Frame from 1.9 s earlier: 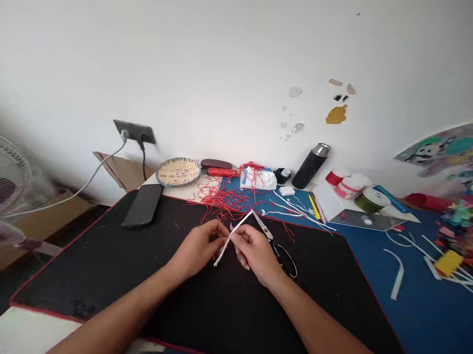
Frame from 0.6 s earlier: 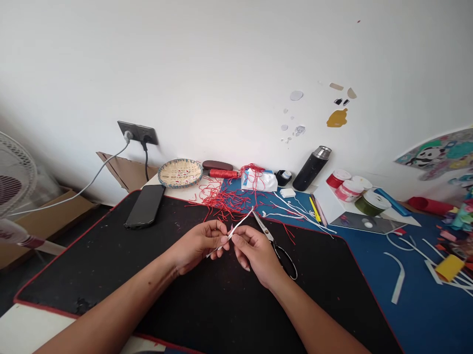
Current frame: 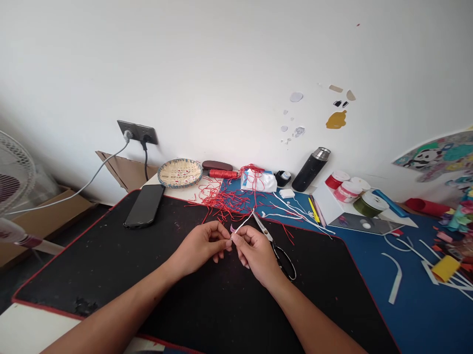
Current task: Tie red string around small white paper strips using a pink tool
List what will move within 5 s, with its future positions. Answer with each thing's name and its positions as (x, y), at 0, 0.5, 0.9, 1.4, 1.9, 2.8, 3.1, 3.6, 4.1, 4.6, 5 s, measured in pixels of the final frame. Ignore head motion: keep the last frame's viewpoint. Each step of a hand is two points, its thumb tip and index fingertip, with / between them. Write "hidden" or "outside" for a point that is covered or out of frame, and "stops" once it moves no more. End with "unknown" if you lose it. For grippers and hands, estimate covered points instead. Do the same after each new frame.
white paper strip: (232, 234) (234, 233) (235, 232) (236, 233) (240, 230) (237, 234) (237, 234) (241, 231) stops
left hand: (236, 243)/(228, 242) (235, 239)/(231, 241) (227, 240)/(230, 244) (225, 239)/(229, 243) (232, 228)/(229, 241) (235, 236)/(227, 255) (234, 243)/(227, 259) (232, 238)/(233, 250) (228, 232)/(228, 241) (235, 246)/(238, 238) (229, 243)/(233, 241)
right hand: (232, 232)/(234, 241) (233, 231)/(234, 241) (233, 232)/(233, 238) (232, 233)/(231, 237) (238, 228)/(238, 234) (233, 233)/(232, 239) (233, 234)/(233, 240) (238, 229)/(237, 235) (241, 227)/(242, 234) (233, 232)/(237, 238) (234, 231)/(237, 240)

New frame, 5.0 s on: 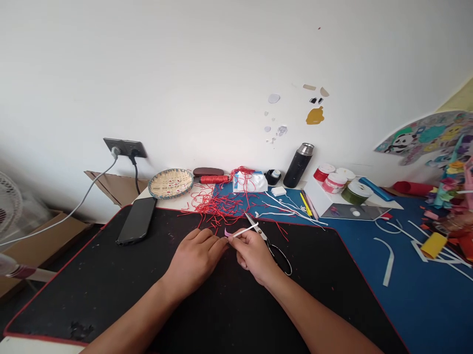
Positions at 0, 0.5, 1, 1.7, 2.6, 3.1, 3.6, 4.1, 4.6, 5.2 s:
white paper strip: (235, 235) (231, 229) (224, 239) (222, 245) (220, 254) (215, 256) (215, 252) (215, 246) (215, 239) (223, 239)
left hand: (223, 247)/(228, 244) (226, 240)/(222, 249) (228, 244)/(221, 251) (228, 247)/(222, 255) (227, 241)/(223, 251) (225, 242)/(225, 251) (225, 238)/(224, 256) (226, 248)/(228, 248) (221, 241)/(223, 242) (220, 242)/(221, 243)
right hand: (226, 234)/(231, 243) (228, 232)/(230, 239) (227, 238)/(228, 241) (229, 243)/(229, 246) (227, 237)/(225, 240) (225, 239)/(225, 242) (225, 237)/(228, 242) stops

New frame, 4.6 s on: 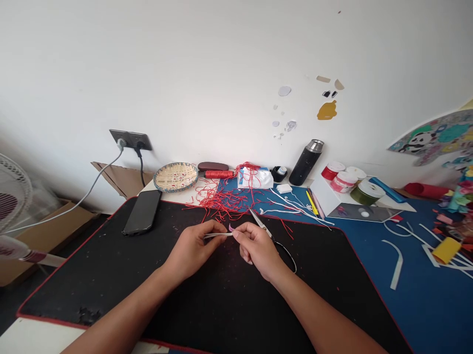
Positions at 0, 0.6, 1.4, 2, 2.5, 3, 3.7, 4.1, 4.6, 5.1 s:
white paper strip: (220, 234) (228, 235) (229, 234) (228, 233) (228, 235) (228, 233) (225, 244) (227, 247) (228, 241) (228, 238)
left hand: (226, 236)/(227, 238) (224, 237)/(226, 238) (224, 238)/(227, 236) (227, 236)/(229, 238) (230, 239)/(231, 241) (231, 234)/(228, 237) (231, 235)/(232, 235) (234, 236)/(234, 236) (240, 245)/(235, 239) (238, 240)/(233, 236)

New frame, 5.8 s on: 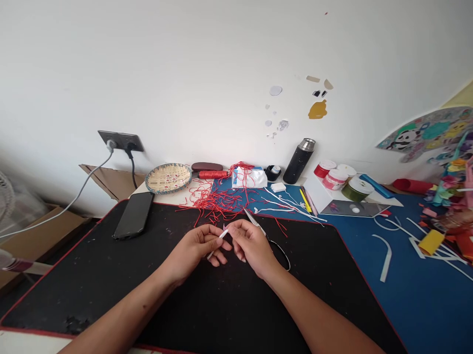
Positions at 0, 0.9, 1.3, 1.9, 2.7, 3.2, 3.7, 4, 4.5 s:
left hand: (229, 238)/(224, 239) (231, 244)/(225, 240) (227, 245)/(233, 238) (229, 238)/(229, 251) (233, 241)/(229, 255) (230, 239)/(228, 256) (219, 241)/(217, 254) (217, 242)/(215, 253) (221, 243)/(218, 257)
right hand: (228, 224)/(227, 232) (227, 228)/(230, 238) (229, 225)/(233, 235) (229, 225)/(228, 236) (227, 227)/(227, 234) (226, 231)/(226, 235) (223, 233)/(225, 240) (222, 236)/(224, 243) (222, 237)/(228, 242)

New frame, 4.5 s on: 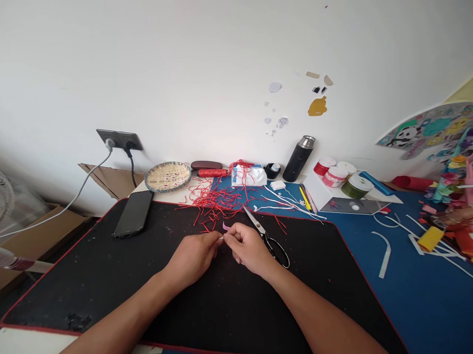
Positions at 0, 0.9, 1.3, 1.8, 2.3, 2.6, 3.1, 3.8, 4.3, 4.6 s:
white paper strip: (222, 238) (219, 226) (219, 230) (220, 232) (220, 234) (221, 236) (218, 231) (216, 244) (221, 252) (216, 241)
left hand: (221, 241)/(218, 254) (211, 217)/(208, 223) (221, 236)/(223, 221) (217, 232)/(223, 233) (220, 237)/(226, 236) (219, 239)/(225, 240) (223, 231)/(221, 235) (228, 236)/(226, 244) (228, 243)/(227, 254) (223, 232)/(225, 238)
right hand: (222, 235)/(227, 240) (229, 224)/(235, 233) (228, 225)/(234, 234) (225, 229)/(231, 237) (225, 233)/(230, 239) (223, 233)/(229, 240) (226, 227)/(224, 232) (226, 227)/(228, 233) (224, 232)/(227, 237) (226, 228)/(225, 234)

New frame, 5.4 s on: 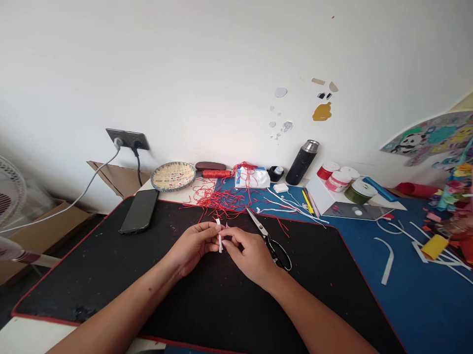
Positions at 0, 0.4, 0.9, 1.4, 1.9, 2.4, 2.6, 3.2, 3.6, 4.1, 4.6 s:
left hand: (225, 227)/(223, 232) (225, 230)/(223, 234) (226, 232)/(224, 235) (226, 233)/(223, 237) (226, 233)/(222, 236) (227, 233)/(222, 238) (228, 233)/(223, 239) (229, 234)/(224, 239) stops
right hand: (225, 242)/(218, 235) (224, 243)/(214, 240) (225, 243)/(218, 242) (224, 236)/(225, 239) (226, 233)/(227, 237) (226, 233)/(228, 237) (226, 232)/(228, 237) (227, 231)/(230, 237) (226, 231)/(232, 237) (226, 232)/(230, 241) (225, 233)/(229, 242)

